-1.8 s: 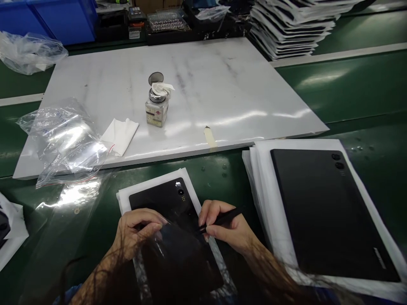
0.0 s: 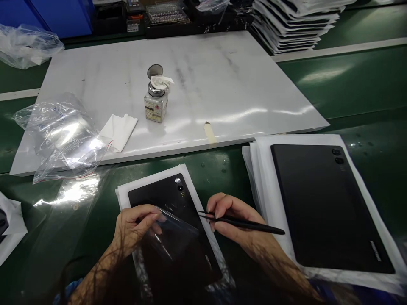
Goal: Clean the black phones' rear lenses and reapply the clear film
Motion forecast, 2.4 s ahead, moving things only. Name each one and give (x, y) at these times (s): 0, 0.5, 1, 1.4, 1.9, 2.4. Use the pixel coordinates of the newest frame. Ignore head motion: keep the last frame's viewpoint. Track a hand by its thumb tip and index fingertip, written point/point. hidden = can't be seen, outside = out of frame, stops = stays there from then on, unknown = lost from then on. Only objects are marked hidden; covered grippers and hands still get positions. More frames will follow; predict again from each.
black tweezers: (242, 224) (232, 218) (240, 226) (212, 190) (213, 191) (205, 206)
clear film sheet: (174, 233) (174, 233) (177, 232) (178, 252) stops
left hand: (162, 211)/(160, 214) (161, 211)/(162, 216) (162, 211)/(162, 214) (172, 243)/(173, 241) (173, 241)/(175, 242) (170, 237)/(174, 240)
right hand: (222, 216)/(212, 214) (203, 225)/(211, 225) (207, 229)/(217, 232) (189, 183)/(199, 189) (189, 184)/(195, 191) (190, 194)/(177, 193)

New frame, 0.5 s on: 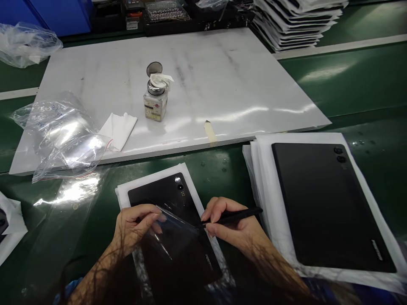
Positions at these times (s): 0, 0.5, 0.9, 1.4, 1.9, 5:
black tweezers: (232, 217) (240, 225) (212, 189) (213, 190) (205, 205) (366, 114)
clear film sheet: (174, 232) (176, 231) (178, 251) (179, 251) (179, 250) hidden
left hand: (161, 211)/(161, 215) (162, 211)/(162, 213) (172, 242)/(173, 240) (173, 240)/(175, 241) (170, 237)/(174, 239) unknown
right hand: (202, 224)/(211, 224) (207, 229)/(217, 231) (189, 182)/(199, 188) (189, 183)/(195, 190) (190, 193)/(177, 192) (318, 103)/(312, 114)

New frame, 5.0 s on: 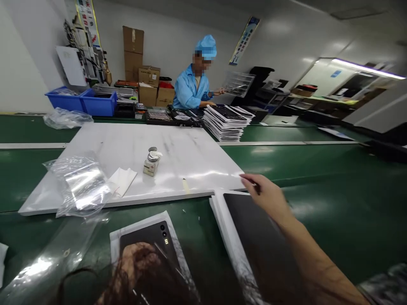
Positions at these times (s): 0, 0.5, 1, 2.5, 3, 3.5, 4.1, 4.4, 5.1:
small white cleaning wipe: (156, 155) (154, 156) (162, 219) (168, 209) (154, 154) stops
black tweezers: (254, 185) (165, 160) (176, 235) (181, 223) (161, 158) (174, 242) (193, 247) (192, 249) (192, 262)
clear film sheet: hidden hidden hidden hidden (161, 268) (154, 277) (160, 281) (160, 282) (160, 285)
right hand: (235, 176)/(236, 182) (156, 156)/(156, 160) (163, 221)/(161, 227) (169, 206)/(167, 211) (153, 151)/(153, 153) (155, 235)/(152, 217) (180, 240)/(171, 239) (167, 250)/(173, 253) (164, 262)/(170, 263)

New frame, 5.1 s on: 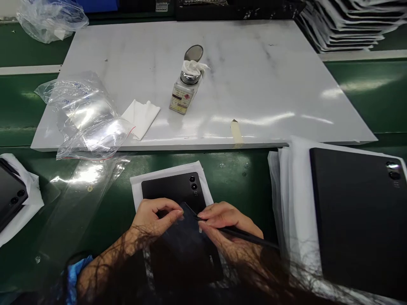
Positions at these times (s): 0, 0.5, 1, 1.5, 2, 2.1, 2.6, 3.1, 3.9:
black tweezers: (238, 233) (227, 188) (228, 189) (238, 192) (234, 211) (235, 211) (238, 206) (229, 196) (212, 209)
right hand: (195, 219)/(204, 225) (202, 176)/(212, 185) (200, 176)/(209, 185) (210, 182)/(217, 189) (205, 210)/(210, 216) (205, 210)/(211, 216) (209, 196)/(217, 203) (203, 184)/(209, 192) (205, 192)/(185, 185)

